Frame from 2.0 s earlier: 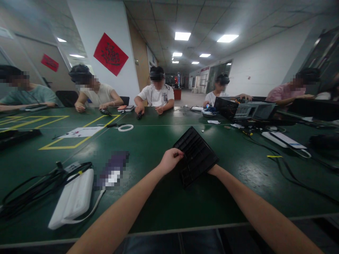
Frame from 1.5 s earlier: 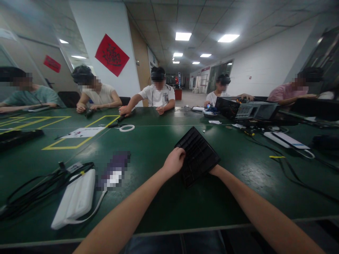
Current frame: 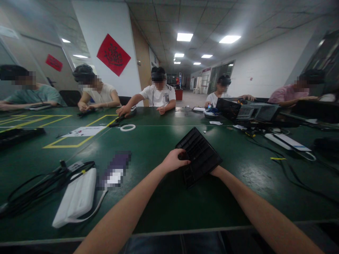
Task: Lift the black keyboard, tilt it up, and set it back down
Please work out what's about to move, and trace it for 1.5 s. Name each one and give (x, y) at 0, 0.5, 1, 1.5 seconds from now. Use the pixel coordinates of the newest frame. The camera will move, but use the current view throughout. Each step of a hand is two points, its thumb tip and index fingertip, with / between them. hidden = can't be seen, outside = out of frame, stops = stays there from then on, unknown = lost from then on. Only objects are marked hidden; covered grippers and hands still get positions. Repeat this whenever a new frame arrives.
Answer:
black keyboard: (198, 157) (189, 146) (131, 133) (128, 136)
small black mouse-like device: hidden (207, 153) (238, 147) (238, 148)
left hand: (190, 162)/(187, 153) (181, 150)/(177, 148) (137, 134)/(131, 134) (143, 132)/(138, 132)
right hand: (195, 157)/(189, 155) (202, 157)/(198, 149) (237, 149)/(241, 145) (237, 150)/(240, 147)

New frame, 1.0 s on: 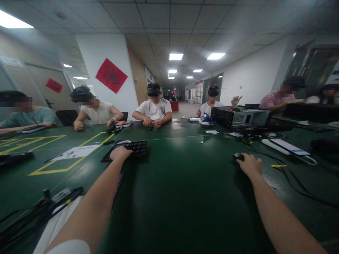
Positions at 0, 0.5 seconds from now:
left hand: (133, 151)/(127, 151) (139, 148)/(134, 149)

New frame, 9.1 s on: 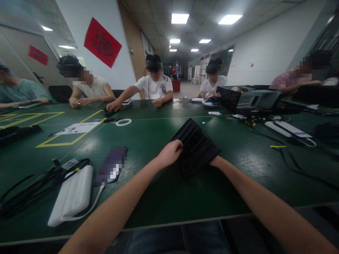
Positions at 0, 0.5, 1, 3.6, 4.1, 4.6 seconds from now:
black keyboard: (195, 147) (195, 148) (195, 147) (140, 132) (141, 131) (149, 127)
left hand: (181, 150)/(182, 150) (173, 140)/(173, 143) (187, 154)/(184, 147) (107, 135)/(108, 136) (135, 129)/(132, 129) (147, 130)/(144, 132)

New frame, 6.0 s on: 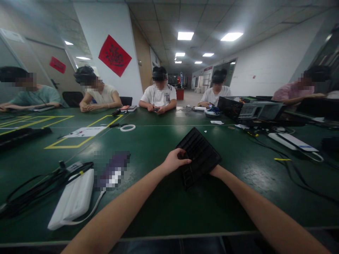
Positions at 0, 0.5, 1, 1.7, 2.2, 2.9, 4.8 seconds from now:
left hand: (190, 161)/(186, 153) (174, 147)/(173, 148) (181, 158)/(183, 158) (183, 158)/(185, 158) (186, 157)/(184, 161) (186, 154)/(184, 161) (188, 154)/(182, 151)

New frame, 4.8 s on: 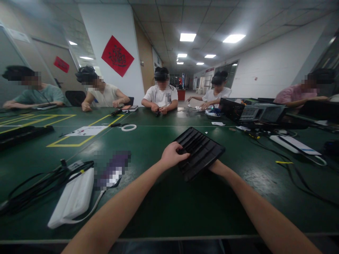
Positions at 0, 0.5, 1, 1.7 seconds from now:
black keyboard: (197, 152) (151, 144) (115, 138) (116, 140)
right hand: (198, 161)/(194, 154) (238, 151)/(240, 148) (235, 152)/(238, 149) (236, 147)/(241, 147)

